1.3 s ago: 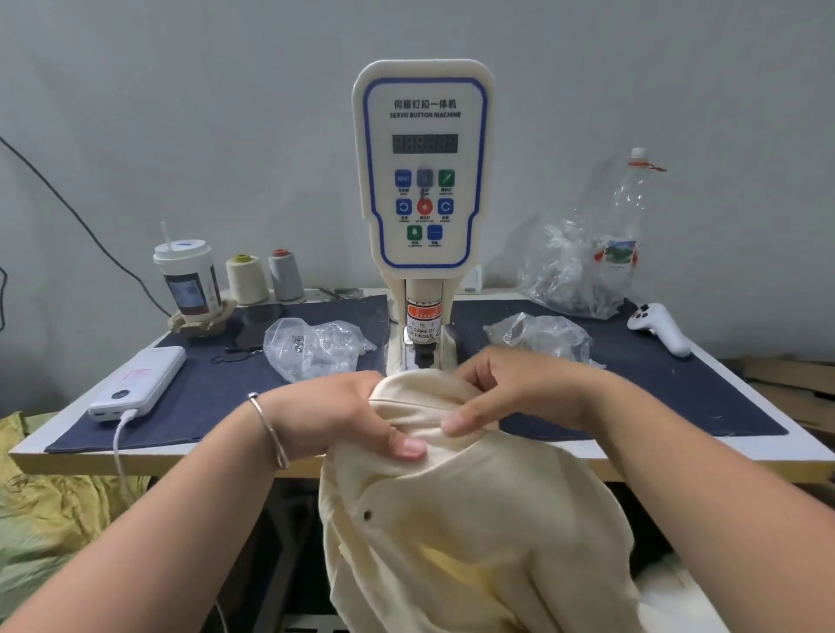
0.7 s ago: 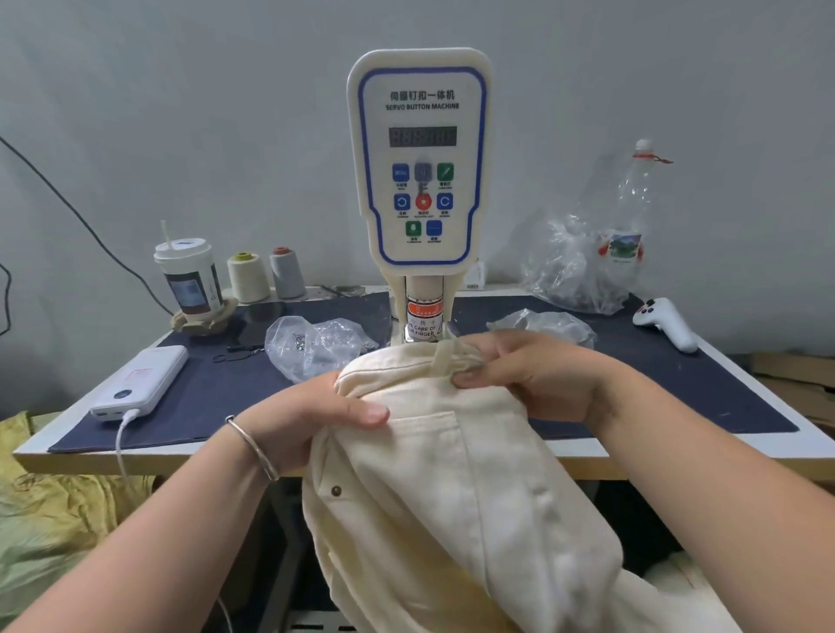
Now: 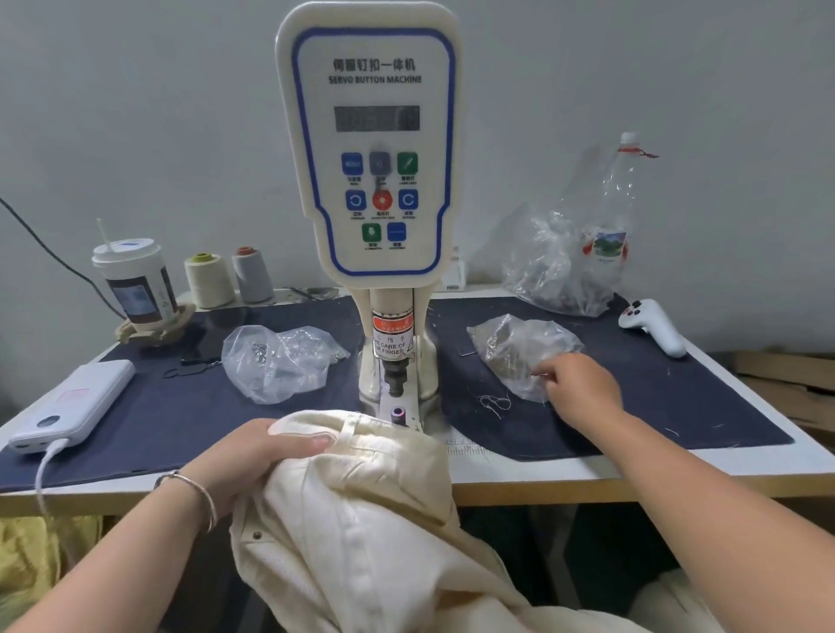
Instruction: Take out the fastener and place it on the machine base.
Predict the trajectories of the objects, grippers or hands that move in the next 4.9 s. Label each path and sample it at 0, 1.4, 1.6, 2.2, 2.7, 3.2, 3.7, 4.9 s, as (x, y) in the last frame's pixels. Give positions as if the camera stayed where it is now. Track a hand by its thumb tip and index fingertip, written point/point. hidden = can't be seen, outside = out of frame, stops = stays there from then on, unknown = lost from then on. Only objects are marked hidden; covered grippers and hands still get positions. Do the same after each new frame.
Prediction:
cream trousers: (365, 535) (347, 518) (347, 523) (349, 537) (352, 548) stops
small metal fastener cap: hidden hidden hidden hidden (469, 372) (400, 396) stops
left hand: (338, 447)/(343, 444) (335, 470)/(301, 450) stops
right hand: (556, 376)/(535, 377) (525, 372)/(515, 377) (529, 370)/(525, 372) (538, 366)/(531, 369) (471, 374)/(470, 364) (402, 407)/(402, 391) (403, 403)/(402, 396) (404, 402)/(404, 399)

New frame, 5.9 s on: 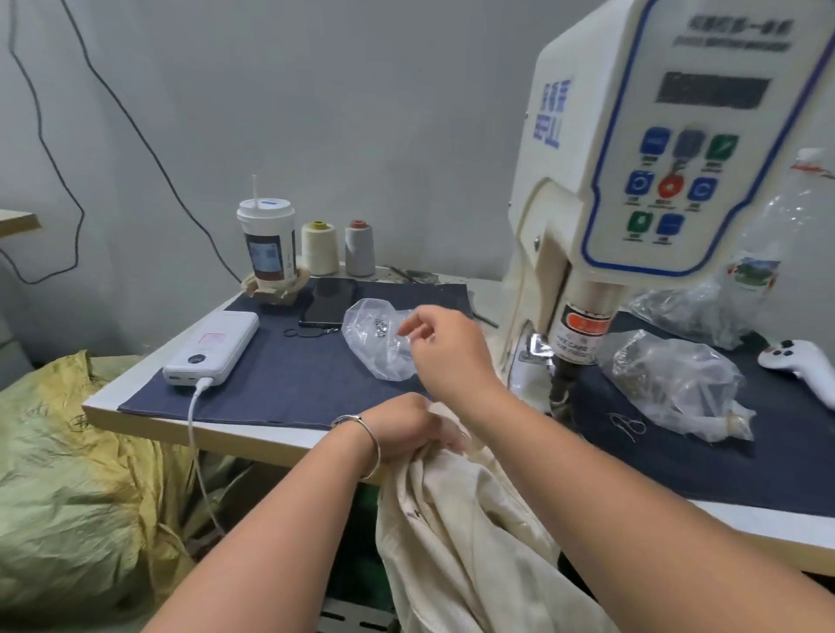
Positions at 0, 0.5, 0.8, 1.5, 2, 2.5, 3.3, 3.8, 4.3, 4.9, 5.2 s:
cream trousers: (463, 548) (441, 518) (439, 517) (438, 521) (438, 525) (440, 523) (438, 519) (449, 540) (479, 551) stops
left hand: (464, 446)/(463, 444) (457, 426)/(466, 420) (452, 408)/(470, 401) (451, 411)/(466, 412) (451, 420)/(465, 417) (452, 419)/(464, 419) (463, 437)/(456, 440) (442, 419)/(443, 411) (473, 455)/(457, 459) (474, 457)/(452, 457) (472, 453)/(450, 456)
right hand: (425, 337)/(396, 333) (396, 335)/(395, 317) (393, 328)/(387, 320) (391, 332)/(389, 326) (398, 330)/(392, 324) (394, 328)/(387, 323) (386, 319)/(376, 324) (379, 342)/(377, 345) (667, 434)/(665, 437) (652, 447)/(653, 439) (646, 440)/(649, 444)

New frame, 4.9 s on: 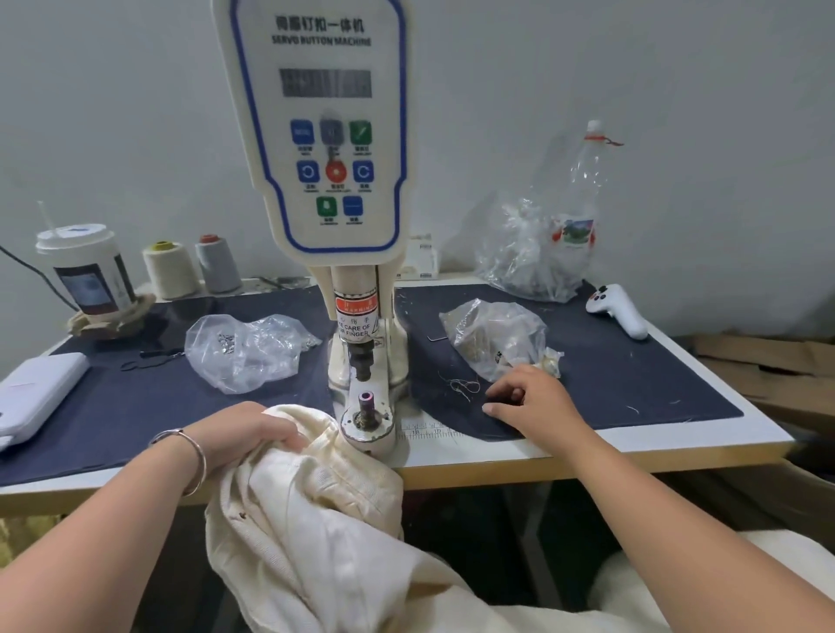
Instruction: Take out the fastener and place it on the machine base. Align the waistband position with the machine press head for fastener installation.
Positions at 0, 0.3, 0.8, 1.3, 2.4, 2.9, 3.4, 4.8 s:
cream trousers: (320, 538) (319, 535) (316, 536) (317, 537) (321, 600) (385, 544) (394, 498) (386, 519)
left hand: (302, 451)/(296, 457) (301, 448)/(294, 455) (299, 445)/(291, 452) (299, 445)/(289, 451) (328, 437)/(357, 433) (326, 505)/(360, 479) (330, 381)/(341, 397) (333, 387)/(312, 413)
right hand: (482, 403)/(484, 395) (477, 397)/(477, 400) (365, 388)/(367, 387) (358, 392)/(362, 390) (349, 538)/(300, 440) (413, 425)/(383, 428) (403, 360)/(390, 372) (424, 361)/(421, 370)

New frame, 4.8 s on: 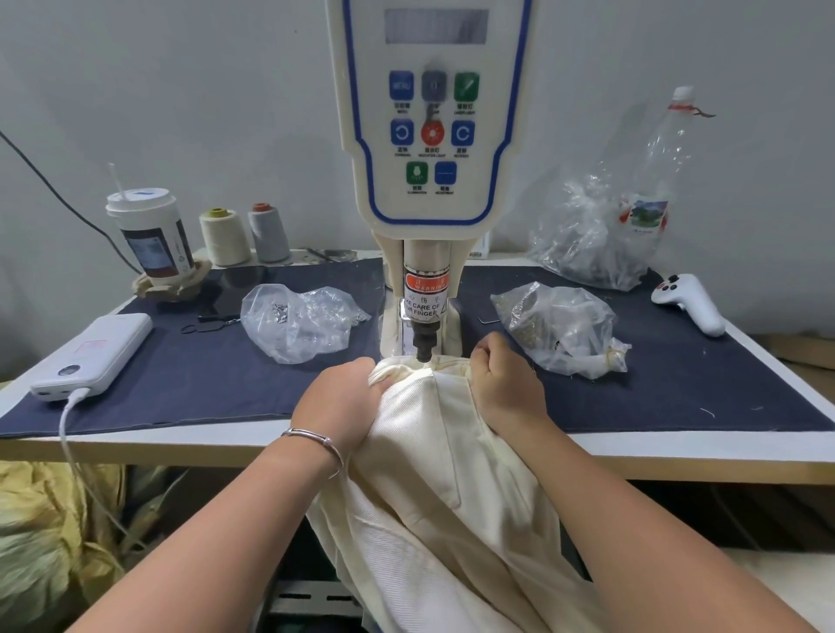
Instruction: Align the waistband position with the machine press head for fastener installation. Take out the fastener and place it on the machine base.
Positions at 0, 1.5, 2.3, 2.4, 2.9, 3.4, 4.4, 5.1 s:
cream trousers: (437, 502) (508, 512) (504, 581) (527, 566) (516, 528) (406, 543) (383, 486) (388, 497)
left hand: (388, 366)/(367, 390) (444, 440)/(433, 464) (490, 472)/(503, 446) (469, 548)/(487, 484) (412, 463)/(443, 445) (401, 505)/(397, 513) (367, 405)/(343, 412) (368, 404)/(340, 410)
right hand: (482, 345)/(478, 355) (523, 374)/(491, 376) (509, 472)/(496, 449) (549, 419)/(517, 399) (558, 364)/(562, 368) (583, 349)/(558, 346) (556, 346)/(549, 346) (538, 339)/(535, 338)

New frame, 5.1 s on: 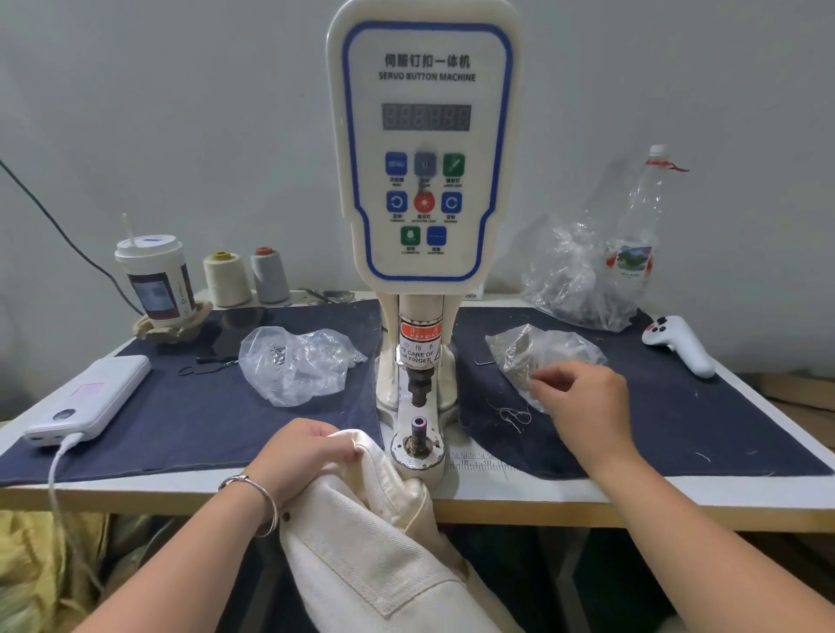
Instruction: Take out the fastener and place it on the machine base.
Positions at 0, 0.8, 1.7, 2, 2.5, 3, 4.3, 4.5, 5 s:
cream trousers: (382, 548) (387, 560) (379, 555) (353, 540) (347, 529) (342, 534) (365, 549) (376, 549) (379, 547)
small metal fastener cap: (530, 378) (419, 405) hidden hidden hidden hidden hidden hidden hidden
small metal fastener pin: hidden hidden hidden hidden hidden hidden (391, 436) (524, 438) (522, 437)
left hand: (363, 450)/(335, 456) (360, 452)/(330, 460) (362, 452)/(330, 458) (354, 450)/(346, 465) (342, 436)/(358, 440) (342, 433)/(357, 435) (346, 463)/(339, 460) stops
right hand: (531, 383)/(528, 381) (425, 411)/(425, 395) (379, 444)/(365, 439) (289, 347)/(269, 346) (297, 357)/(291, 342) (292, 364)/(290, 350) (391, 431)/(397, 441) (527, 431)/(529, 445) (525, 436)/(520, 443)

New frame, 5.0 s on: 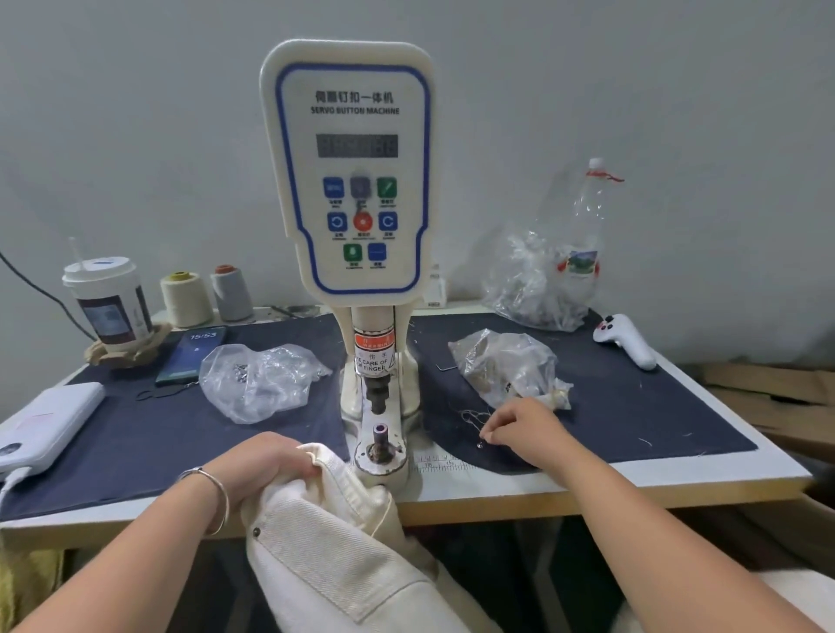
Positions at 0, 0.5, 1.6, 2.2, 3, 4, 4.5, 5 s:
cream trousers: (346, 555) (344, 550) (344, 562) (336, 591) outside outside outside (461, 630)
small metal fastener pin: (481, 436) (471, 424) (378, 424) (378, 435) stops
left hand: (312, 475)/(308, 477) (318, 473)/(306, 476) (307, 473)/(289, 472) (325, 503)/(309, 519) (395, 468)/(400, 426) outside/(467, 613) outside/(503, 624) (360, 560)/(378, 578)
right hand: (485, 435)/(479, 442) (469, 420)/(468, 425) (379, 423)/(380, 424) (392, 468)/(384, 468) (438, 523)/(448, 558) (465, 609)/(476, 562) (500, 612)/(474, 596) (486, 511)/(508, 522)

